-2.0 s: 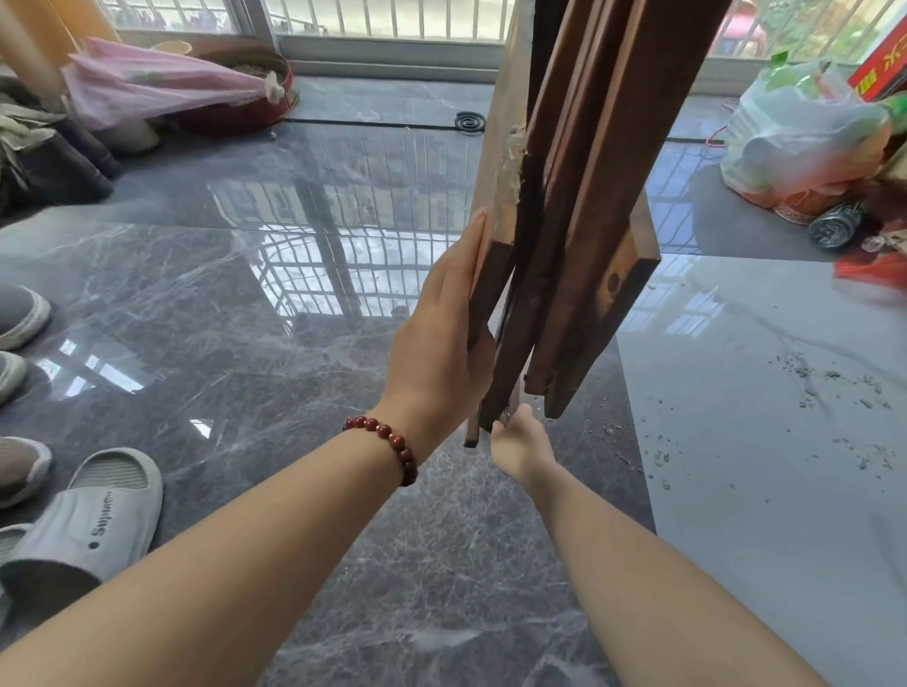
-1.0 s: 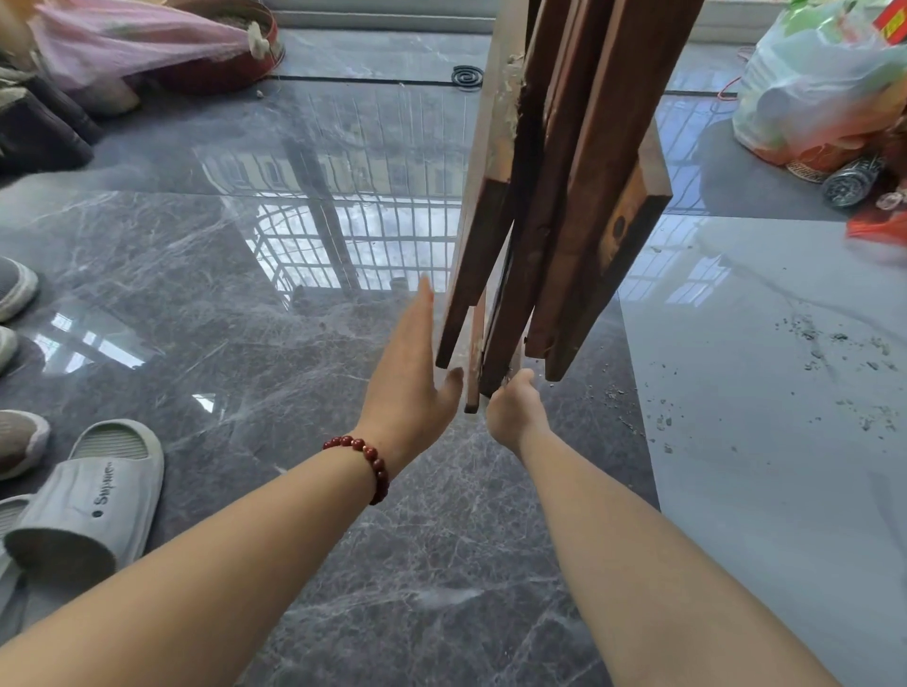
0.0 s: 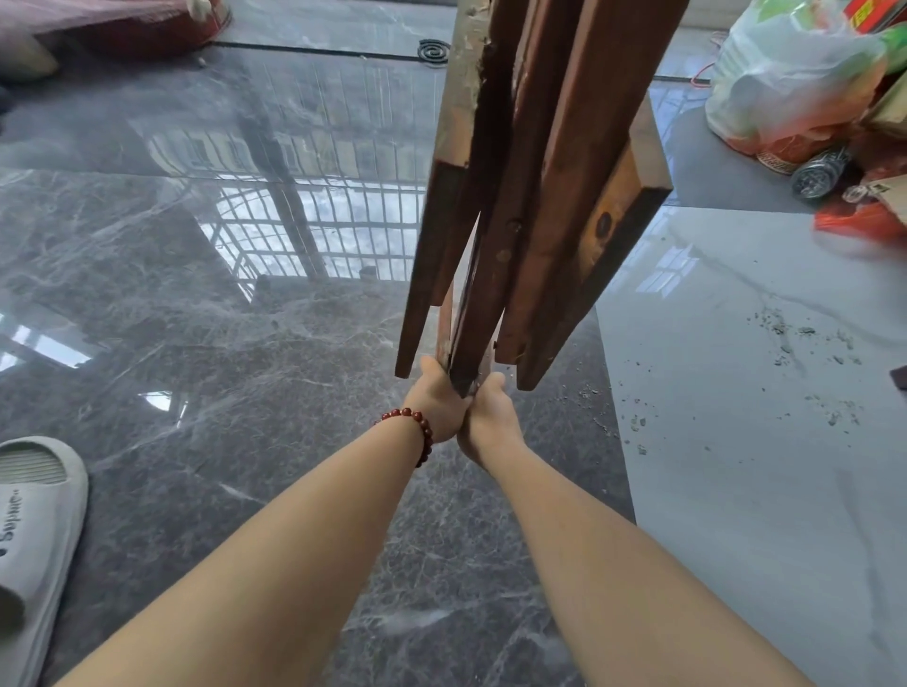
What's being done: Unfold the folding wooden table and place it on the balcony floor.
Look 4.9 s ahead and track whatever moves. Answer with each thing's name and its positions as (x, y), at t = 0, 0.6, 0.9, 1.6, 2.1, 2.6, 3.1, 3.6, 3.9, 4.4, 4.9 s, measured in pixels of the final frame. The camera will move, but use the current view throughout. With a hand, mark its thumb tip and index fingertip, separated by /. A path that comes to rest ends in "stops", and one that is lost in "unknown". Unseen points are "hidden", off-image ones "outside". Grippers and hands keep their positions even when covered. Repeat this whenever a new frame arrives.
folding wooden table: (524, 184) (510, 187) (525, 184) (478, 192) (487, 197) (563, 200) (509, 197) (512, 201) (517, 198) (510, 192) (535, 204)
left hand: (452, 376)/(451, 385) (437, 399)/(431, 402) (424, 404)/(419, 397) (421, 410)/(418, 418) (445, 371)/(443, 367) (432, 375)/(429, 369) (428, 385)/(429, 380) (424, 394)/(421, 389) (425, 391)/(416, 393) (420, 401)/(413, 401) (440, 410)/(426, 412)
right hand: (460, 386)/(463, 398) (482, 393)/(478, 393) (477, 394)/(476, 401) (472, 398)/(472, 382) (483, 385)/(476, 366) (521, 398)/(521, 378) (525, 406)/(531, 388) (536, 410)/(536, 398) (538, 413)/(538, 399) (541, 420)/(539, 405) (548, 427)/(548, 412)

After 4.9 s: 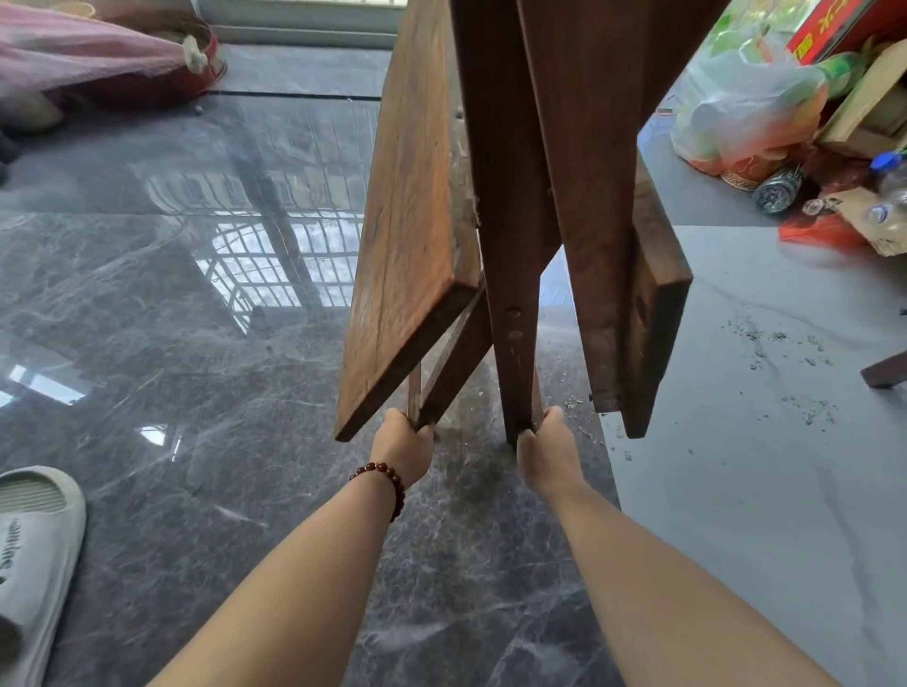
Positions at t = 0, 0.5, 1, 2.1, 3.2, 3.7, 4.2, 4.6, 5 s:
folding wooden table: (513, 227) (513, 234) (506, 237) (495, 197) stops
left hand: (429, 423)/(416, 426) (424, 426)/(416, 426) (424, 429)/(414, 431) (464, 441)/(401, 399) (501, 423)/(483, 408) (594, 383)/(549, 360) unknown
right hand: (532, 435)/(532, 421) (536, 432)/(536, 421) (540, 438)/(539, 423) (499, 464)/(513, 480) (504, 428)/(479, 443) (545, 358)/(491, 366) unknown

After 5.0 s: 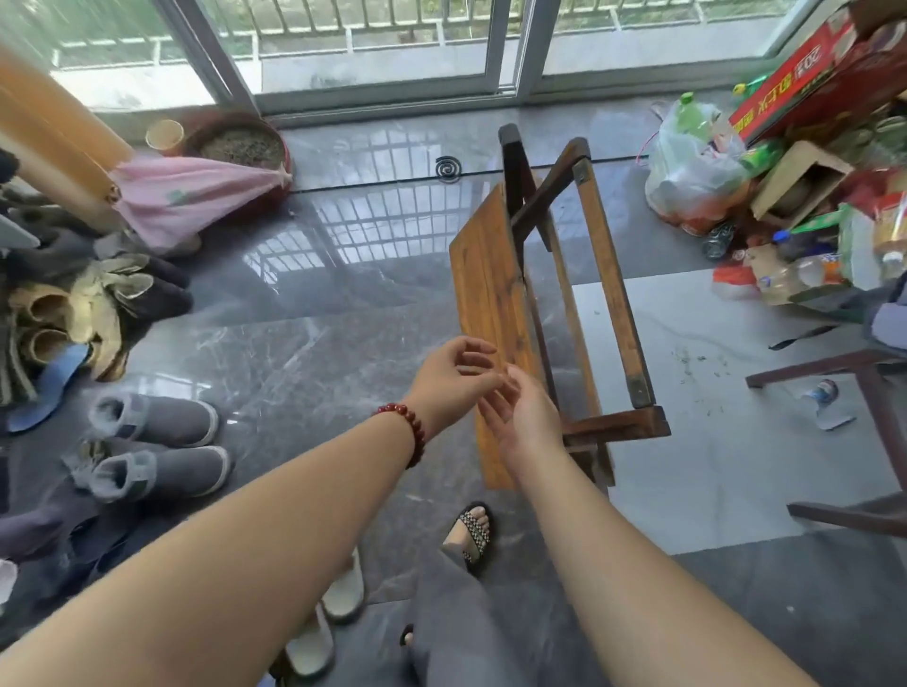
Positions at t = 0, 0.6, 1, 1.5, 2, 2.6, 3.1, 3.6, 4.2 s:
folding wooden table: (536, 319) (536, 319) (536, 319) (536, 319) (536, 319) (557, 341) (556, 339) (526, 349) (510, 326)
left hand: (501, 371)/(494, 351) (499, 266)/(496, 253) (479, 276)/(487, 267) (481, 324)/(474, 328) (480, 361)/(471, 364) (482, 354)/(478, 359) (476, 346)/(465, 358) (447, 340)/(433, 355) (408, 334)/(394, 346)
right hand: (506, 370)/(494, 364) (502, 283)/(489, 281) (497, 285)/(496, 287) (491, 342)/(479, 341) (493, 370)/(476, 356) (483, 370)/(480, 369) (472, 367)/(465, 369) (443, 358)/(431, 374) (415, 348)/(391, 351)

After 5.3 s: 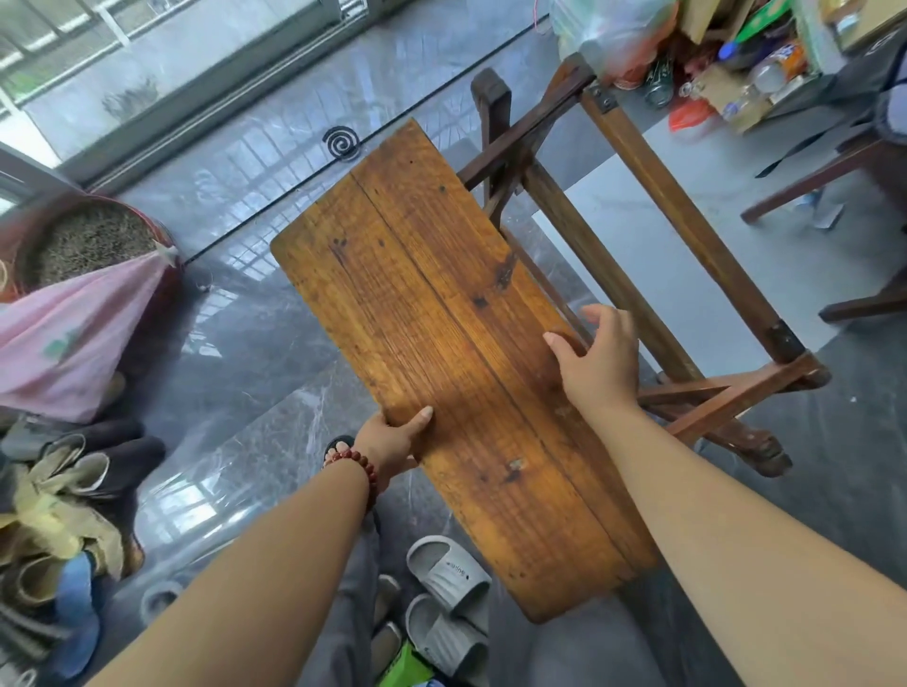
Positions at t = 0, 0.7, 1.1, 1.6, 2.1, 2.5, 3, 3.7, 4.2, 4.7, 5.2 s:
folding wooden table: (539, 326) (534, 327) (529, 327) (532, 349) (526, 345) (550, 361) (555, 356) (550, 365) stops
left hand: (431, 407)/(420, 409) (424, 409)/(406, 414) (431, 412)/(390, 422) (427, 434)/(392, 436) (407, 445)/(384, 436) (413, 443)/(392, 445) (447, 425)/(388, 447) (453, 428)/(388, 454) (448, 421)/(383, 455) (498, 383)/(437, 338) (574, 342)/(592, 322)
right hand: (552, 328)/(580, 309) (547, 317)/(553, 372) (547, 319)/(568, 331) (427, 428)/(430, 358) (420, 445)/(394, 391) (471, 451)/(433, 389) (500, 430)/(470, 365) (561, 340)/(562, 358) (562, 334)/(560, 356) (565, 334)/(566, 353) (595, 348)/(572, 354)

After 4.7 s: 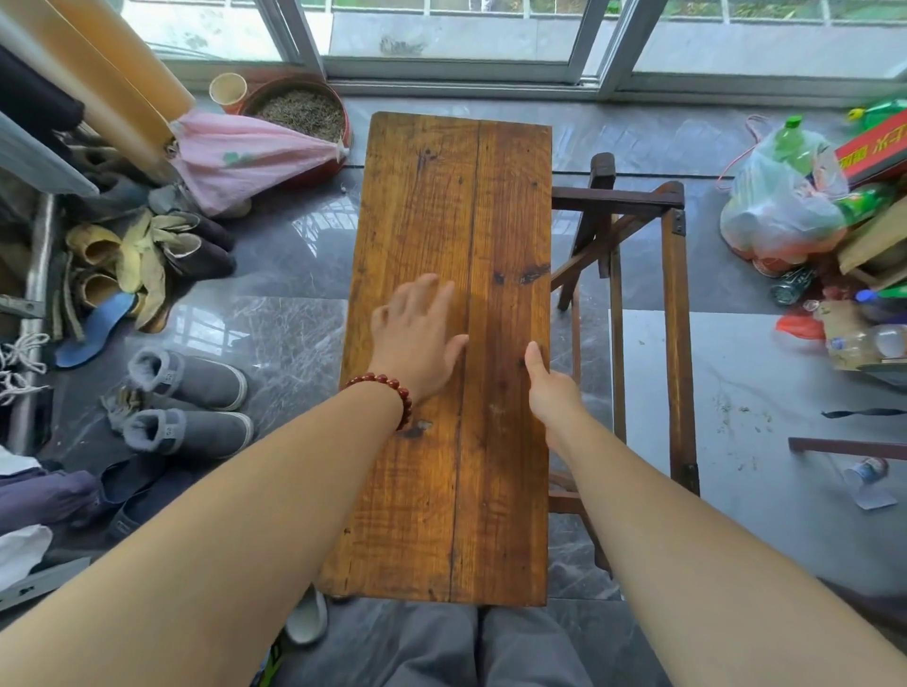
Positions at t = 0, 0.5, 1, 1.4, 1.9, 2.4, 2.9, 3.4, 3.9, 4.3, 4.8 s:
folding wooden table: (510, 354) (514, 365) (516, 366) (514, 370) (508, 376) (524, 370) stops
left hand: (464, 330)/(449, 274) (538, 356)/(563, 357) (581, 369)/(527, 363) (592, 370)/(530, 358) (579, 382)/(528, 358) (569, 371)/(524, 357) stops
right hand: (534, 341)/(531, 370) (550, 373)/(535, 373) (536, 367)/(527, 370) (541, 384)/(522, 381) (576, 381)/(568, 374) (613, 386)/(598, 368) (656, 363)/(629, 354) (645, 374)/(620, 367) (661, 368)/(636, 355) (674, 376)/(640, 355) (694, 363)/(684, 340)

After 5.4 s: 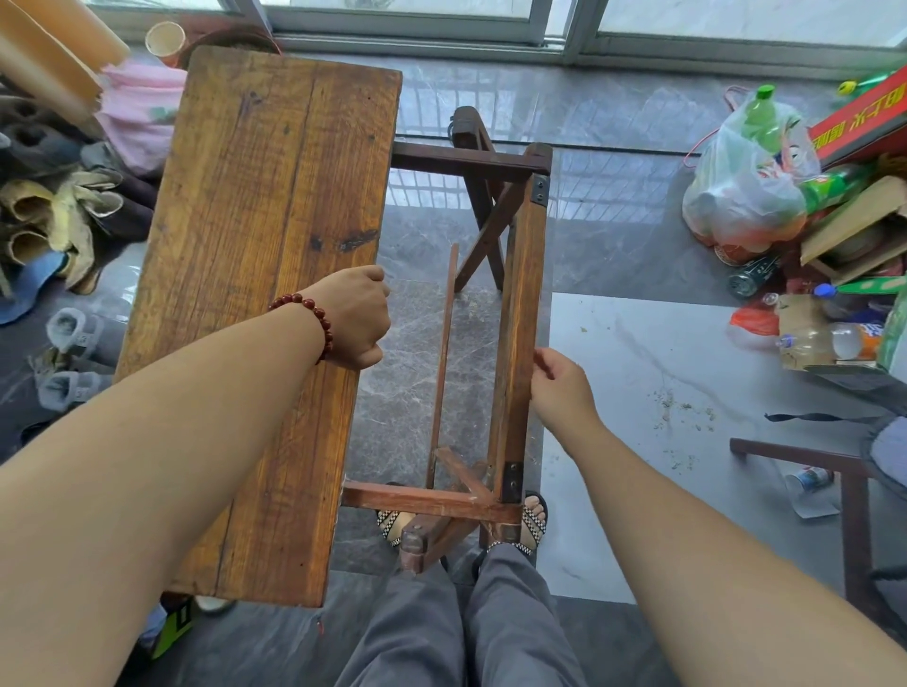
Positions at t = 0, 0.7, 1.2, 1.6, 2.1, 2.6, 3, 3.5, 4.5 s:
folding wooden table: (337, 340) (338, 348) (340, 350) (341, 355) (355, 356) (425, 369) (445, 380) (448, 387) (418, 380)
left hand: (392, 347)/(353, 334) (390, 344)/(351, 334) (392, 345)/(353, 338) (390, 349)/(351, 340) (385, 353)/(348, 341) (394, 361)/(356, 351) (404, 368)/(364, 357) (405, 375)/(365, 366) (417, 391)/(375, 386)
right hand: (534, 361)/(521, 345) (484, 419)/(487, 411) (495, 412)/(518, 386) (521, 413)/(527, 407) (531, 486)/(531, 441) (568, 470)/(578, 446) (543, 491)/(558, 441) (488, 461)/(544, 445) (429, 442)/(461, 438)

